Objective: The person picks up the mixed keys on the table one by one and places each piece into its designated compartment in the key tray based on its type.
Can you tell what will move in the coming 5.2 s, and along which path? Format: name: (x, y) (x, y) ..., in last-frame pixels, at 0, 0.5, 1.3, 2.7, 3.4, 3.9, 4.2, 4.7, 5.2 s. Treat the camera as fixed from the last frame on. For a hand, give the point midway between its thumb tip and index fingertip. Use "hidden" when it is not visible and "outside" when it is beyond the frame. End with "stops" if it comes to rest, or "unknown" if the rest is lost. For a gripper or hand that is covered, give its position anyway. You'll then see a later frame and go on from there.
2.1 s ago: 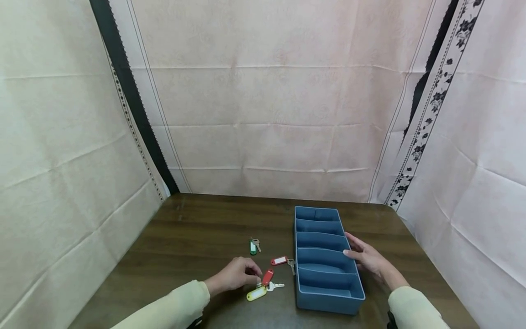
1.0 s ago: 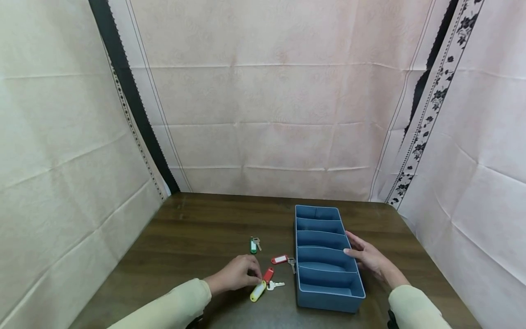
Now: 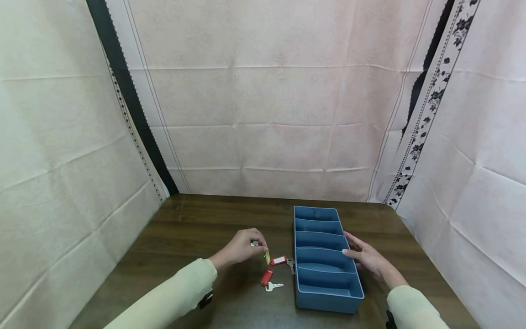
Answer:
key with yellow tag: (267, 256) (280, 243) (313, 233) hidden hidden hidden hidden hidden hidden
left hand: (265, 251) (279, 235) (313, 223) (318, 230) (294, 218) (276, 217) (262, 217) (248, 226) (248, 236)

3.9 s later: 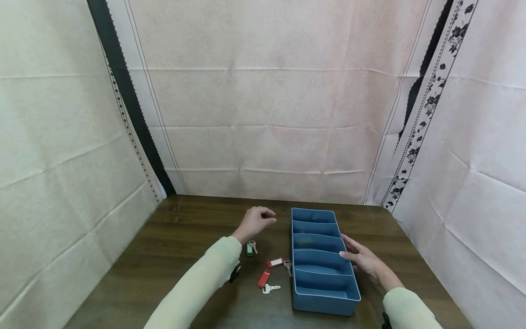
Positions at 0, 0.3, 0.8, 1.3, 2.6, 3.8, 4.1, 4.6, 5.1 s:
key with green tag: (251, 248) (251, 248) (251, 248) (251, 248) (251, 248) (261, 233) (273, 231) (296, 234) (319, 249)
left hand: (274, 218) (260, 219) (246, 227) (246, 238) (246, 242) (260, 225) (270, 223) (294, 225) (317, 239)

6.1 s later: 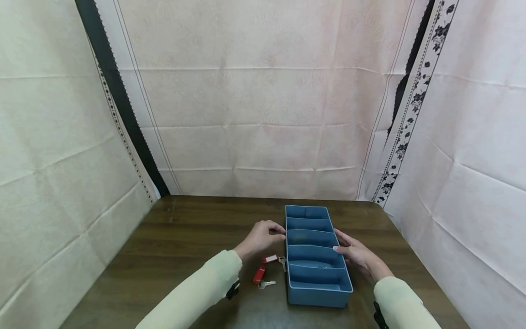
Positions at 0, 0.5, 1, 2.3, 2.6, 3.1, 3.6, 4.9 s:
key with red tag: (261, 279) (261, 279) (261, 279) (262, 279) (262, 278) (257, 270) (260, 262) (302, 261)
left hand: (283, 235) (268, 248) (259, 265) (255, 283) (255, 281) (256, 267) (259, 256) (302, 254)

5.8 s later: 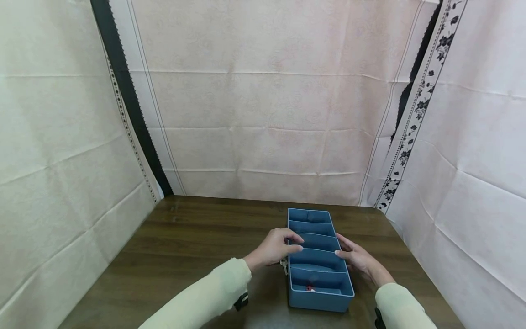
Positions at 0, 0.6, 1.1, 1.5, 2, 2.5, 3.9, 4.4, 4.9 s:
key with red tag and white label: (283, 264) (283, 264) (283, 264) (277, 262) (281, 263) (280, 263) (275, 245) (284, 246) (304, 256)
left hand: (301, 246) (280, 240) (275, 249) (278, 258) (277, 261) (276, 258) (276, 237) (286, 237) (306, 249)

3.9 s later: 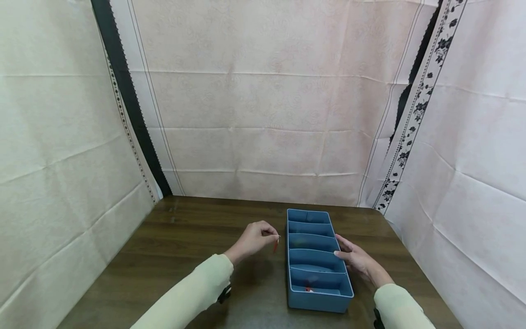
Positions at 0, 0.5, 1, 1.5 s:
key with red tag and white label: (276, 245) (285, 247) (305, 256) (321, 277)
left hand: (276, 238) (286, 238) (306, 249) (324, 269)

